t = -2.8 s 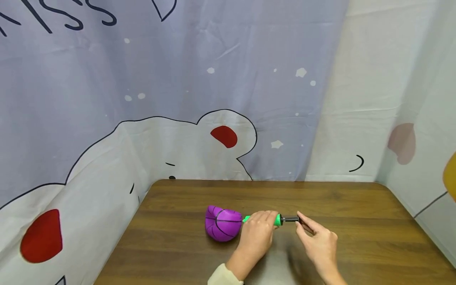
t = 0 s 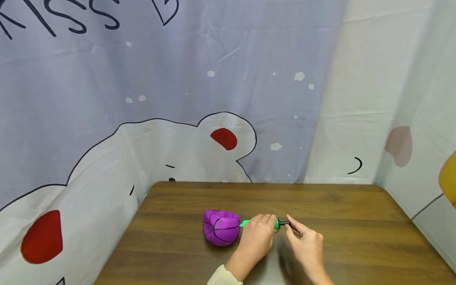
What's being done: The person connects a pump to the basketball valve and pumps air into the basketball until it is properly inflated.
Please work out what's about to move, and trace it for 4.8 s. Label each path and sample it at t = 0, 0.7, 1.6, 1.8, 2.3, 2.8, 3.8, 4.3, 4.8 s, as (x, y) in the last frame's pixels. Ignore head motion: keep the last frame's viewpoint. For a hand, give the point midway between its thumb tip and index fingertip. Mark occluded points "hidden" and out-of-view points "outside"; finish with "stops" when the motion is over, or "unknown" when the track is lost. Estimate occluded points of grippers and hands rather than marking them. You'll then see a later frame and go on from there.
right hand: (284, 218) (317, 213) (283, 218) (291, 217) (313, 213) (302, 215) (306, 214) (311, 212) (283, 216)

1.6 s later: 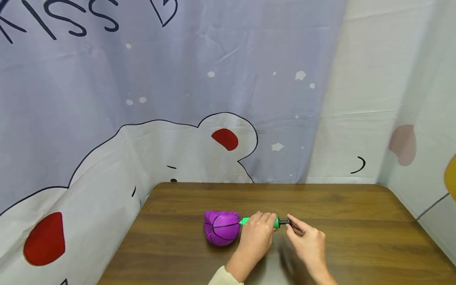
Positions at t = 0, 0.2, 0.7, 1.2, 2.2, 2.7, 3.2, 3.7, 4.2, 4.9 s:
right hand: (285, 219) (293, 218) (315, 214) (305, 216) (309, 215) (313, 213) (285, 217) (301, 217) (316, 215) (283, 219)

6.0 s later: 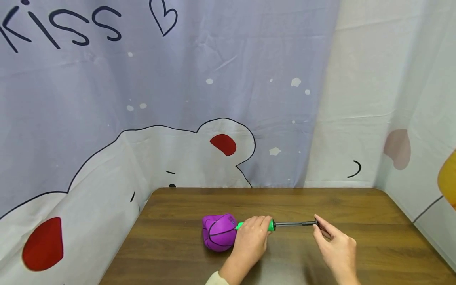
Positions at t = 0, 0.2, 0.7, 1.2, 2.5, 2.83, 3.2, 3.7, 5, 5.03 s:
right hand: (310, 219) (303, 219) (282, 222) (310, 218) (294, 219) (310, 217) (302, 218) (279, 220) stops

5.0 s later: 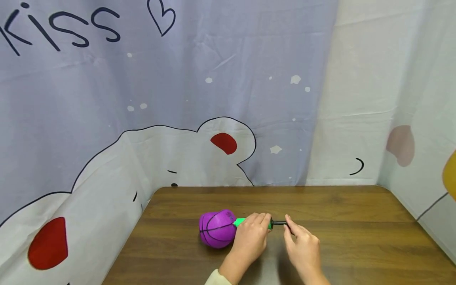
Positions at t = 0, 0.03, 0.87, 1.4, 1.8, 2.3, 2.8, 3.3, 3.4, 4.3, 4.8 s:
right hand: (283, 219) (282, 219) (306, 215) (298, 217) (280, 220) (306, 214) (302, 215) (278, 220) (282, 218) (300, 216) (278, 221)

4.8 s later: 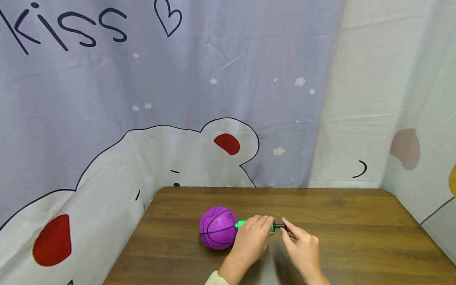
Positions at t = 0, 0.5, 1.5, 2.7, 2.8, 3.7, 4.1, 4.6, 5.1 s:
right hand: (281, 222) (306, 218) (292, 221) (308, 218) (306, 218) (296, 220) (309, 219) (289, 222) (285, 224)

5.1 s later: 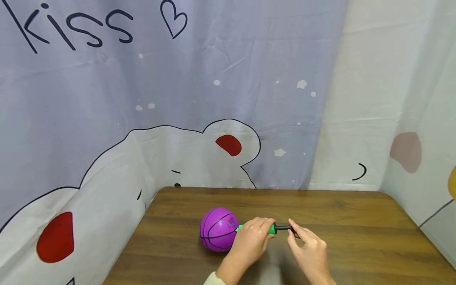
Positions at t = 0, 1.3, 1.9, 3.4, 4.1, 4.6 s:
left hand: (271, 226) (268, 223) (272, 223) (270, 224) (265, 220) (263, 220)
right hand: (287, 224) (291, 221) (292, 221) (283, 222) (310, 220) (295, 222)

